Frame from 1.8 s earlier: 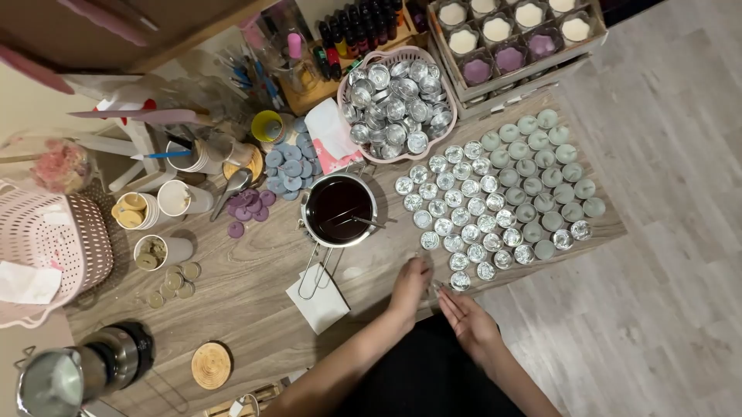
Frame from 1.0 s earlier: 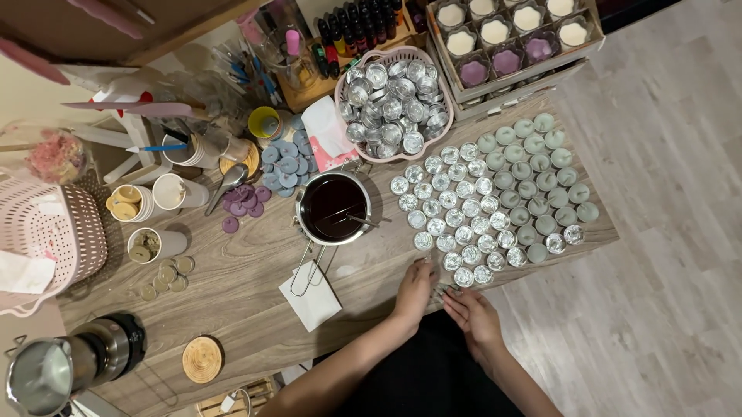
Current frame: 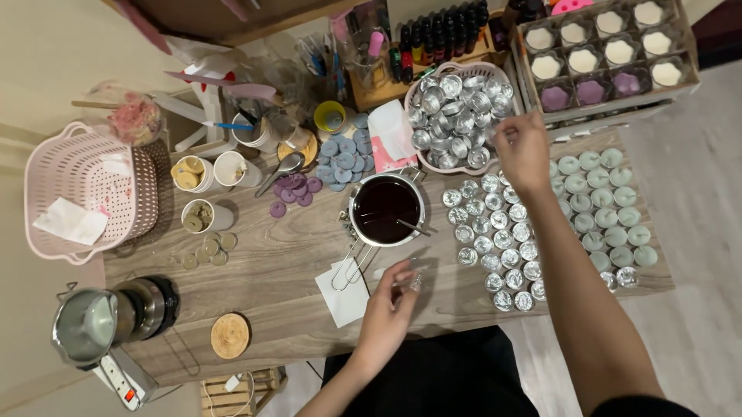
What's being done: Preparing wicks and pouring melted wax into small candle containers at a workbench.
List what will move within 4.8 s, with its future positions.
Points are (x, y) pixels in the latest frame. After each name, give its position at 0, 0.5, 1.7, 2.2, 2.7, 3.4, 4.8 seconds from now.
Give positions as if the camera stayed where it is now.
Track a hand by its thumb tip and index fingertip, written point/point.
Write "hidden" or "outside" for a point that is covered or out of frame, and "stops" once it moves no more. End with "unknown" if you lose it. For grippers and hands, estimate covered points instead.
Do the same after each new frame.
silver foil tealight cup: (501, 134) (466, 279) (477, 267) stops
silver foil tealight cup: hidden hidden hidden hidden (490, 138) (461, 300) (477, 284)
left hand: (414, 289)/(408, 261) (437, 287)/(437, 281) (446, 252)/(437, 240) (451, 253)/(444, 245) (449, 283)/(439, 263) (444, 293)/(448, 289) (464, 303)/(456, 280)
right hand: (494, 137)/(497, 136) (465, 285)/(467, 278) (472, 297)/(472, 284) (487, 286)/(488, 278) (485, 139)/(501, 135) (468, 312)/(462, 312) (515, 238)/(532, 236)

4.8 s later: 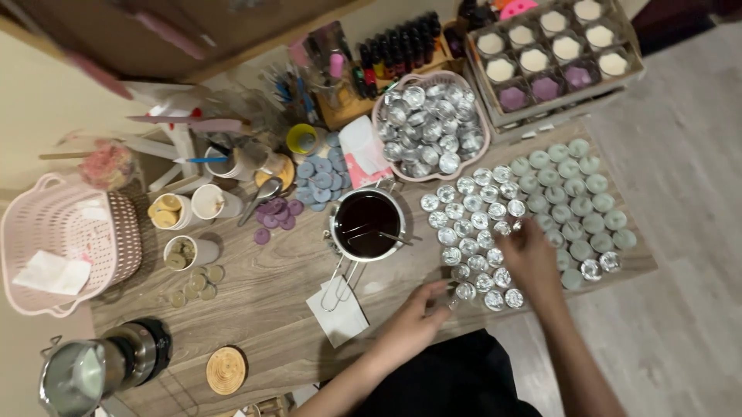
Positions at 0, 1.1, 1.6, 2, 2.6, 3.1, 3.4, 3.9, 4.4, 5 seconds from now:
silver foil tealight cup: hidden (469, 134) (476, 256) (476, 310) stops
silver foil tealight cup: hidden hidden hidden hidden hidden hidden hidden hidden (438, 134) (409, 215)
left hand: (450, 305)/(442, 283) (395, 272)/(398, 247) (417, 296)/(423, 286) (449, 302)/(451, 298) (443, 306)/(444, 299) (420, 289)/(419, 274) (426, 291)/(426, 277) (421, 292)/(422, 276) (398, 287)/(404, 268) (417, 311)/(421, 298)
right hand: (496, 234)/(512, 231) (464, 127)/(472, 142) (487, 255)/(488, 266) (490, 313)/(487, 322) (489, 311)/(495, 312) (488, 311)/(496, 312) (484, 312)/(496, 312) (473, 317)/(493, 311) (431, 143)/(442, 132) (417, 215)/(423, 207)

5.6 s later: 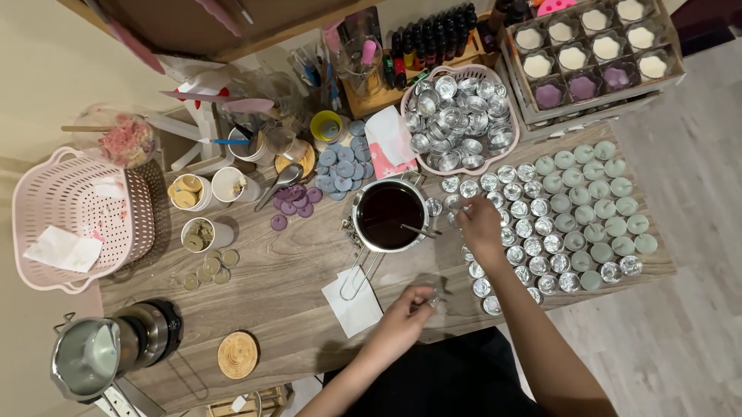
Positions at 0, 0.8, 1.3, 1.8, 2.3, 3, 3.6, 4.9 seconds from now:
silver foil tealight cup: (463, 212) (457, 219) (458, 204) (456, 205) (457, 205) (449, 217) (442, 214) (442, 214)
left hand: (434, 306)/(434, 294) (445, 293)/(423, 255) (451, 247)/(424, 218) (465, 260)/(436, 229) (458, 282)/(431, 248) (445, 289)/(427, 263) (453, 261)/(438, 228) (473, 292)/(461, 276)
right hand: (462, 212)/(462, 205) (455, 231)/(453, 209) (457, 211)/(451, 193) (461, 220)/(458, 197) (464, 217)/(458, 194) (446, 219)/(448, 208) (516, 348)/(522, 349) (508, 322)/(504, 327)

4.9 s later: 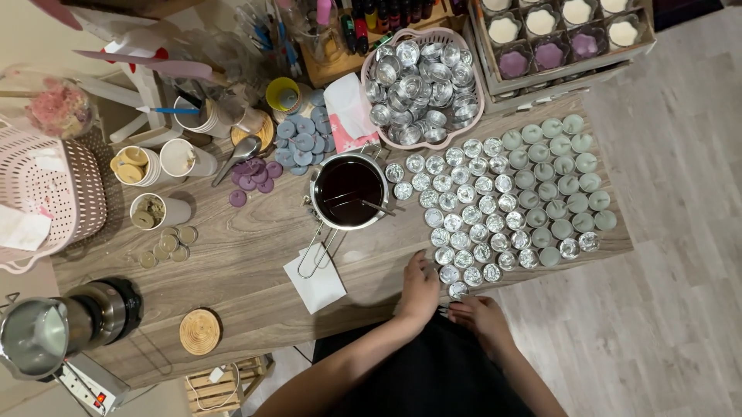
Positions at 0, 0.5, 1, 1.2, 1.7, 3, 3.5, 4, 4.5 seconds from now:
silver foil tealight cup: (457, 290) (460, 290) (565, 281) (632, 256) (629, 229) (612, 236) stops
left hand: (430, 268)/(420, 252) (427, 273)/(415, 256) (440, 284)/(438, 278) (487, 305)/(494, 298) (514, 295)/(518, 281) (463, 287)/(447, 280) (450, 289)/(435, 286) (391, 308)/(386, 299) (375, 302)/(375, 291)
right hand: (467, 295)/(464, 300) (474, 295)/(469, 299) (582, 294)/(577, 293) (653, 265)/(651, 264) (652, 236)/(650, 242) (517, 278)/(511, 283) (496, 262)/(508, 253) (420, 191)/(420, 164) (417, 190)/(415, 169)

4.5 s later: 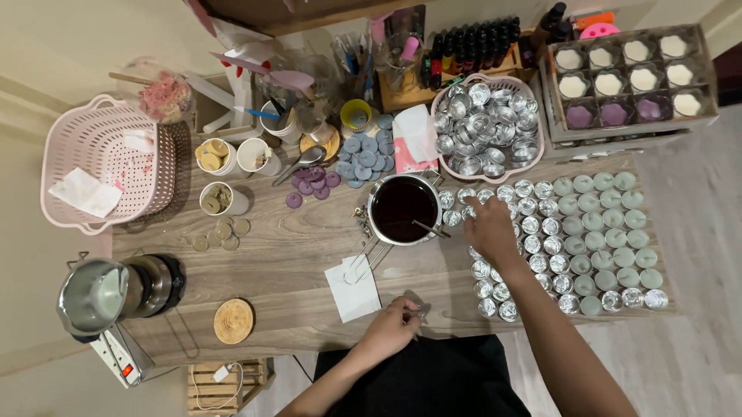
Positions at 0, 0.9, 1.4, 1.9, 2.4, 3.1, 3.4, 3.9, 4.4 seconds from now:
silver foil tealight cup: hidden hidden hidden (524, 130) (427, 262) (424, 272) (419, 260) (454, 242) (459, 241)
silver foil tealight cup: hidden (515, 158) (524, 147) (528, 141) (438, 258) (436, 259) (449, 270) (457, 265) (456, 258)
left hand: (416, 318)/(414, 308) (406, 317)/(406, 306) (409, 313)/(410, 301) (416, 304)/(417, 293) (422, 298)/(419, 288) (423, 305)/(410, 267) (428, 296)/(417, 260) (452, 269)/(455, 243) (449, 286)/(436, 253)
right hand: (470, 217)/(471, 197) (514, 172)/(508, 158) (517, 151)/(521, 141) (521, 141)/(529, 130) (437, 274)/(437, 263) (451, 283)/(450, 261) (456, 298)/(456, 279) (456, 303)/(463, 271) (459, 291)/(469, 259)

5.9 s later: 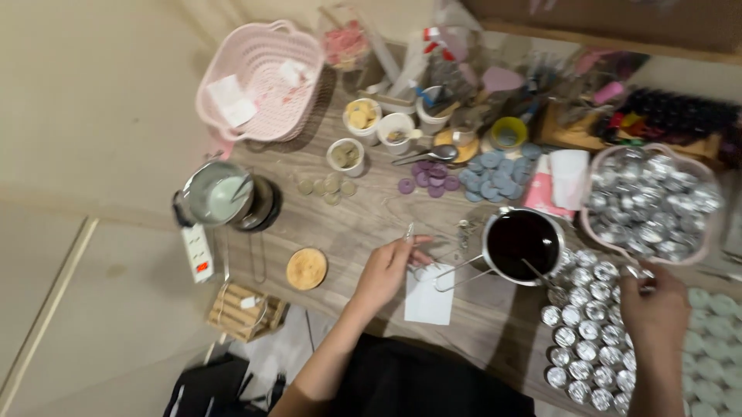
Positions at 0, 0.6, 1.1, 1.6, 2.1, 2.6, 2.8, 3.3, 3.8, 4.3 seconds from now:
silver foil tealight cup: hidden hidden hidden (531, 340) (521, 324) (550, 330) (562, 334) (569, 337) stops
silver foil tealight cup: hidden (661, 229) (692, 269) (553, 339) (559, 353) (576, 364) (578, 366) (583, 363) (589, 360) (589, 360)
left hand: (410, 239)/(432, 245) (422, 246)/(426, 227) (444, 264)/(449, 244) (516, 352)/(535, 326) (504, 339)/(518, 322) (531, 353)/(547, 338) (539, 356)/(556, 341) (545, 361)/(558, 341) (534, 338)/(540, 298) (518, 318)/(523, 277)
right hand: (628, 273)/(642, 269) (640, 234)/(659, 223) (659, 267)/(677, 274) (534, 363)/(540, 344) (542, 373)/(546, 355) (547, 385)/(564, 363) (549, 387)/(565, 362) (551, 387)/(569, 361) (638, 314)/(681, 307) (665, 233)/(700, 221)

